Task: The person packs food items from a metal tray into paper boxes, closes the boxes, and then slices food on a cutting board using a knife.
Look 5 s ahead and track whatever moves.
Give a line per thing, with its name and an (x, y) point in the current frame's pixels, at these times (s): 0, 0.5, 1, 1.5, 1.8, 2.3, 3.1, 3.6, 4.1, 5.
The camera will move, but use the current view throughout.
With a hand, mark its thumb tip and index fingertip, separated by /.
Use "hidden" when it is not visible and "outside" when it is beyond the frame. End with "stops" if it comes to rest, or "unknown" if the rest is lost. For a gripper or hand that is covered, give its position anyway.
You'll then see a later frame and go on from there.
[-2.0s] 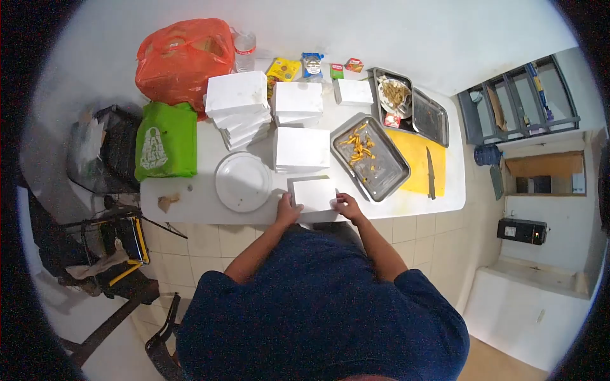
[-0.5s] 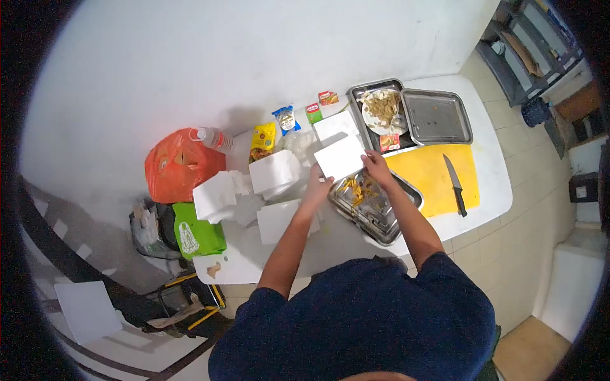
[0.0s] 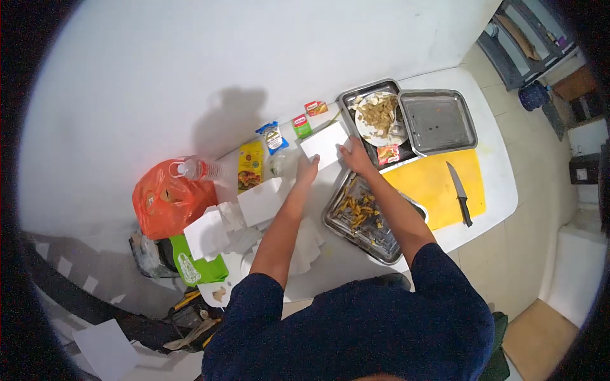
white paper box: (325, 145) (325, 148) (353, 190) (355, 258) (325, 275) (294, 291) (273, 258) stops
white paper box: (327, 149) (328, 155) (354, 201) (357, 269) (327, 285) (295, 301) (268, 306) (265, 312) (299, 303) (347, 270)
left hand: (321, 155)/(305, 155) (321, 154)/(314, 157) (347, 200)/(332, 185) (350, 279)/(334, 256) (313, 289)/(288, 266) (271, 298)/(264, 282) (259, 307)/(245, 294) (257, 313)/(241, 301) (287, 306)/(276, 292) (351, 290)/(328, 267)
right hand: (341, 147)/(350, 136) (342, 146)/(349, 141) (375, 197)/(378, 186) (378, 250)/(381, 245) (347, 273)/(347, 250) (307, 288)/(306, 276) (292, 259)/(297, 246) (290, 263)/(302, 246) (332, 272)/(337, 260) (360, 274)/(363, 257)

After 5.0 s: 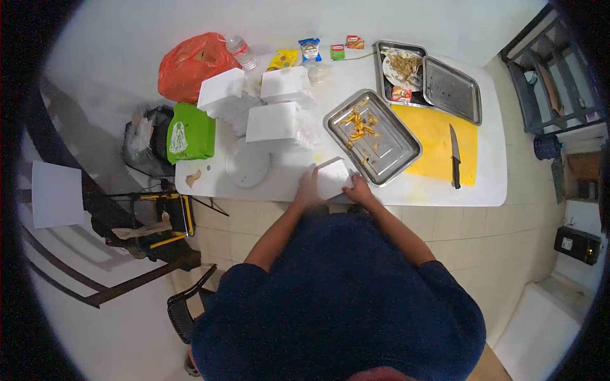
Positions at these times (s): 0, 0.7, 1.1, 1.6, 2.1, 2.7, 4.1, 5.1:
french fry: hidden hidden hidden hidden hidden hidden (358, 128) (342, 157)
left hand: (327, 203)/(314, 168) (332, 201)/(315, 172) (318, 185)/(317, 180) (301, 176)/(299, 175) (302, 175)/(307, 175) (302, 172)/(307, 174) (302, 169)/(306, 171) (300, 165)/(302, 166)
right hand: (342, 189)/(350, 174) (342, 183)/(352, 174) (348, 177)/(351, 175) (350, 191)/(355, 174) (360, 171)/(362, 167) (366, 145)/(364, 135) (358, 136)/(358, 132) (349, 160)/(348, 155)

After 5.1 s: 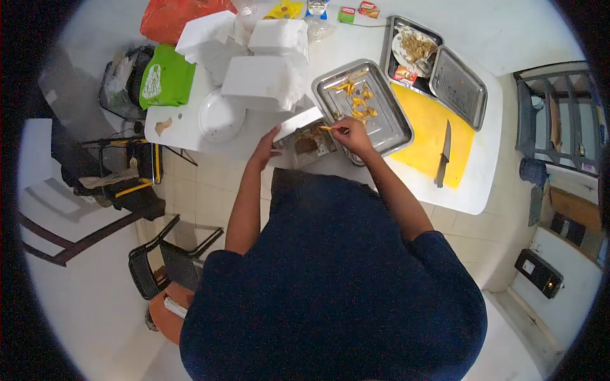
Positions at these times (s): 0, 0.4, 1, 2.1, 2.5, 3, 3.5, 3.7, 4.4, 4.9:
white paper box: (305, 137) (305, 139) (307, 139) (307, 139) (307, 139) (304, 141) (292, 140) (290, 140) (289, 137) (294, 140)
french fry: hidden hidden (361, 115) (348, 116) (320, 136) hidden hidden hidden hidden hidden
left hand: (278, 127)/(280, 128) (279, 129)/(282, 131) (281, 129)/(283, 132) (280, 129)/(281, 129) (281, 130)/(283, 130) (279, 132)/(283, 131) (282, 159)/(277, 132) (282, 161)/(273, 129) (271, 145)/(266, 136) (282, 154)/(273, 136)
right hand: (333, 133)/(333, 127) (327, 138)/(325, 132) (365, 117)/(366, 114) (346, 121)/(349, 117) (325, 139)/(325, 137) (335, 125)/(331, 127) (312, 131)/(315, 129) (312, 133)/(315, 132) (310, 130)/(321, 135) (312, 144)/(327, 139)

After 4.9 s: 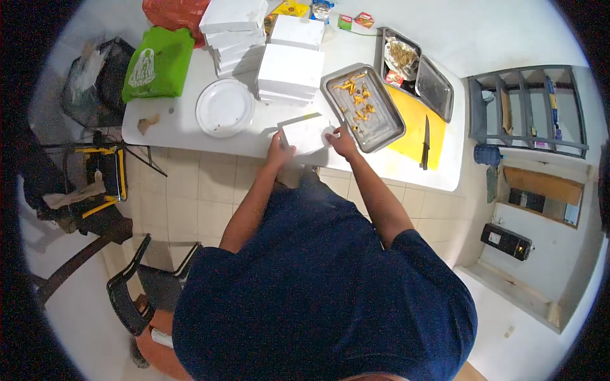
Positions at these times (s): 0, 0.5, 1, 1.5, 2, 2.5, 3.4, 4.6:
white paper box: (306, 134) (308, 138) (309, 140) (306, 139) (306, 139) (309, 138) (336, 135) (317, 61)
left hand: (295, 148)/(282, 130) (296, 153)/(284, 138) (295, 151)/(285, 140) (292, 161)/(287, 140) (288, 158)/(283, 142) (293, 149)/(284, 138) (326, 147)/(320, 141) (304, 67)/(281, 51)
right hand: (326, 137)/(336, 133) (326, 140)/(336, 138) (329, 140)/(331, 149) (328, 142)/(328, 153) (327, 141)/(331, 149) (327, 144)/(332, 147) (356, 142)/(350, 139) (338, 79)/(335, 69)

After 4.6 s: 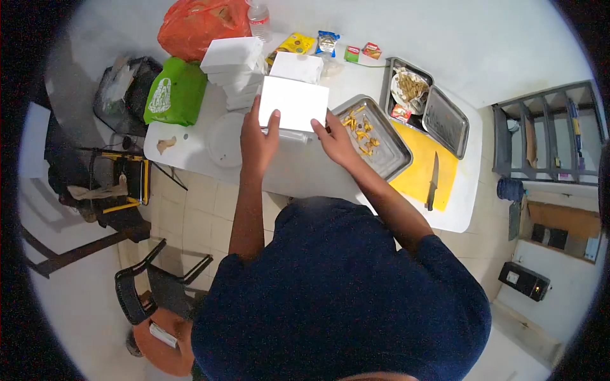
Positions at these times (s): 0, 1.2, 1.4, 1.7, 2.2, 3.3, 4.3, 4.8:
white paper box: (294, 105) (396, 168) (386, 158) (373, 148) (310, 112) (275, 103) (270, 102) (270, 102)
black-handled knife: (433, 181) (436, 178) (433, 178) (423, 175) (390, 158) (305, 115) (319, 169) (380, 172)
left hand: (277, 113)/(259, 97) (397, 172)/(390, 154) (388, 164)/(382, 147) (375, 156)/(364, 138) (298, 118)/(289, 103) (272, 122)/(257, 111) (306, 156)/(301, 163) (368, 182)/(363, 177)
right hand: (315, 122)/(316, 110) (426, 195)/(432, 193) (425, 195)/(435, 194) (418, 190)/(425, 192) (389, 165)/(392, 172) (323, 147)/(337, 142) (316, 191)/(326, 196) (378, 189)/(381, 192)

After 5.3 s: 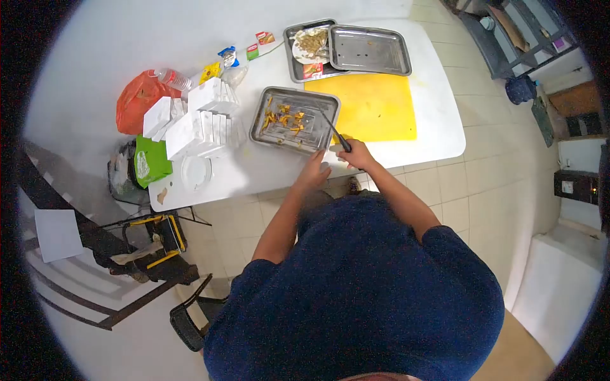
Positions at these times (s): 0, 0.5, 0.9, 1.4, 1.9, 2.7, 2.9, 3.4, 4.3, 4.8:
metal tray with fries: (295, 120) (305, 135) (290, 138) (282, 138) (286, 132) (273, 114) (270, 114) (266, 114) (268, 107) (274, 104)
black-handled knife: (335, 130) (339, 136) (318, 125) (314, 119) (331, 129) (283, 131) (291, 123) (281, 124) (299, 106) (315, 67)
left hand: (330, 168)/(323, 150) (345, 181)/(343, 166) (298, 170)/(296, 166) (254, 166)/(254, 164) (252, 153)/(249, 147) (255, 139)/(248, 125) (250, 138)/(244, 124) (257, 151)/(246, 139) (262, 136)/(247, 119) (296, 64)/(298, 61)
right hand: (337, 153)/(342, 149) (345, 150)/(347, 146) (330, 145)/(333, 143) (324, 144)/(327, 141) (324, 156)/(328, 155) (286, 148)/(294, 149) (291, 138)/(300, 140) (283, 141)/(292, 143) (298, 118)/(308, 118) (311, 76)/(319, 76)

